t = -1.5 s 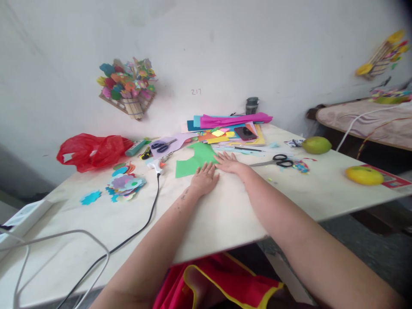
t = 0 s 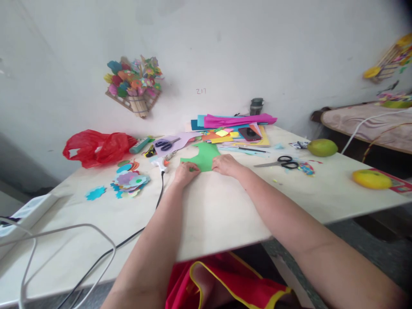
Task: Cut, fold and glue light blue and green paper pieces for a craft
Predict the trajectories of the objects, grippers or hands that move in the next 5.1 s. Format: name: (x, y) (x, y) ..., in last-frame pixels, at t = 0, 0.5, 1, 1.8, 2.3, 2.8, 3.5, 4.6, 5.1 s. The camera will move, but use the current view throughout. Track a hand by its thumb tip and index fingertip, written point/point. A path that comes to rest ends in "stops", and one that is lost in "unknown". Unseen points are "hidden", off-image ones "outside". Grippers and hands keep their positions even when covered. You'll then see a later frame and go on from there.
left hand: (198, 172)/(199, 171) (200, 171)/(200, 171) (200, 170)/(200, 171) (200, 171)/(199, 172) (200, 171)/(199, 171) (199, 171)/(198, 172) (199, 171)/(197, 171) (198, 170)/(197, 173) (198, 170)/(196, 163)
right hand: (215, 168)/(214, 171) (215, 166)/(213, 169) (210, 169)/(209, 169) (208, 169)/(207, 170) (207, 168)/(206, 170) (207, 168)/(207, 170) (206, 169)/(208, 169) (206, 168)/(209, 170) (203, 170)/(209, 171)

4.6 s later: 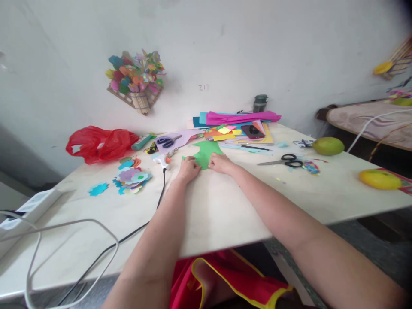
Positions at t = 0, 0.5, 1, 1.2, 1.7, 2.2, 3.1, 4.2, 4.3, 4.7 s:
left hand: (200, 167)/(198, 170) (200, 167)/(198, 161) (203, 166)/(200, 157) (203, 166)/(201, 157) (205, 164)/(203, 156) (206, 164)/(204, 158) (205, 167)/(202, 170) (205, 168)/(201, 164) (206, 168)/(200, 159) (206, 168)/(200, 154)
right hand: (207, 165)/(211, 168) (204, 167)/(211, 169) (211, 168)/(214, 168) (211, 166)/(215, 168) (211, 167)/(214, 165) (215, 167)/(216, 167) (215, 167)/(216, 167) (214, 167)/(215, 155) (213, 167)/(213, 153) (213, 168)/(212, 152)

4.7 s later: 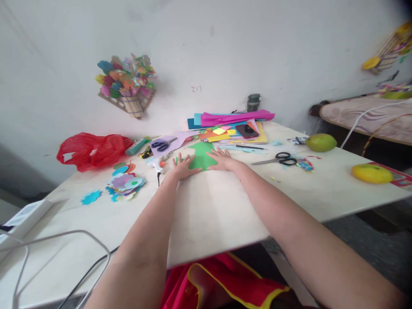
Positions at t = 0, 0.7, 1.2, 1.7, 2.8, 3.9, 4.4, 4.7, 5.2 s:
left hand: (201, 170)/(195, 156) (201, 172)/(196, 156) (217, 164)/(214, 156) (209, 163)/(213, 159) (213, 167)/(211, 169) (214, 167)/(210, 159) (214, 166)/(210, 157) (214, 166)/(210, 157) (187, 162)/(187, 160)
right hand: (208, 169)/(207, 153) (208, 169)/(210, 152) (210, 168)/(210, 151) (218, 163)/(217, 162) (220, 168)/(220, 166) (219, 168)/(218, 150) (219, 167)/(220, 150) (219, 151)/(215, 146) (204, 171)/(202, 167)

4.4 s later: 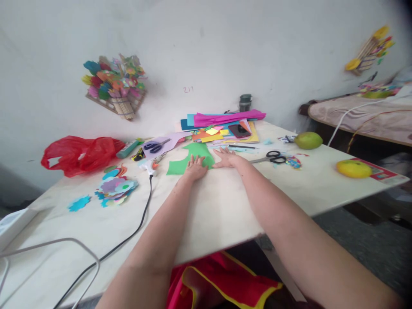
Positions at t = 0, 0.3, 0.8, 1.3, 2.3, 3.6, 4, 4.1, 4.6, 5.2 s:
green paper sheet: (195, 154) (196, 155) (192, 160) (187, 161) (189, 158) stops
left hand: (207, 167)/(204, 158) (208, 167)/(204, 157) (180, 164)/(180, 162) (180, 181)/(178, 178) (179, 176)/(179, 176) (177, 178)/(174, 181) (177, 174)/(175, 168) (180, 170)/(177, 162) unknown
right hand: (213, 168)/(213, 150) (212, 151)/(208, 146) (197, 172)/(195, 168) (191, 175)/(189, 172) (191, 171)/(191, 173) (185, 175)/(189, 174) (186, 175)/(189, 171) (185, 175)/(189, 171) (192, 169)/(192, 171) (191, 173)/(190, 161)

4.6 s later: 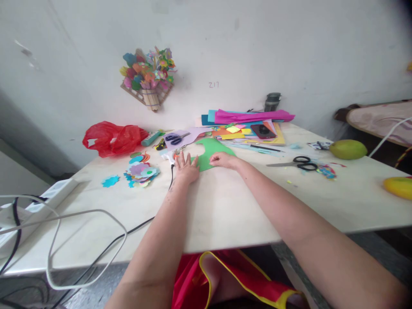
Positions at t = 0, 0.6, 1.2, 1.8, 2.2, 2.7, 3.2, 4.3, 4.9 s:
right hand: (210, 165)/(210, 166) (209, 168)/(208, 156) (216, 166)/(213, 157) (215, 165)/(216, 168) (214, 165)/(213, 167) (213, 164)/(213, 167) (211, 165)/(210, 167) (203, 169)/(203, 169) (202, 170)/(203, 170)

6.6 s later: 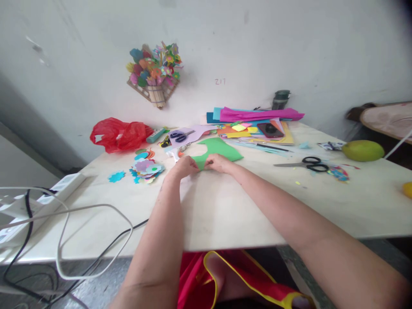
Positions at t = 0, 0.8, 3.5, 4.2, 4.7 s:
left hand: (197, 170)/(197, 170) (198, 171)/(197, 170) (213, 164)/(206, 161) stops
right hand: (205, 168)/(205, 168) (205, 168)/(206, 168) (219, 163)/(221, 164) (222, 161)/(223, 161) (223, 162)/(223, 162)

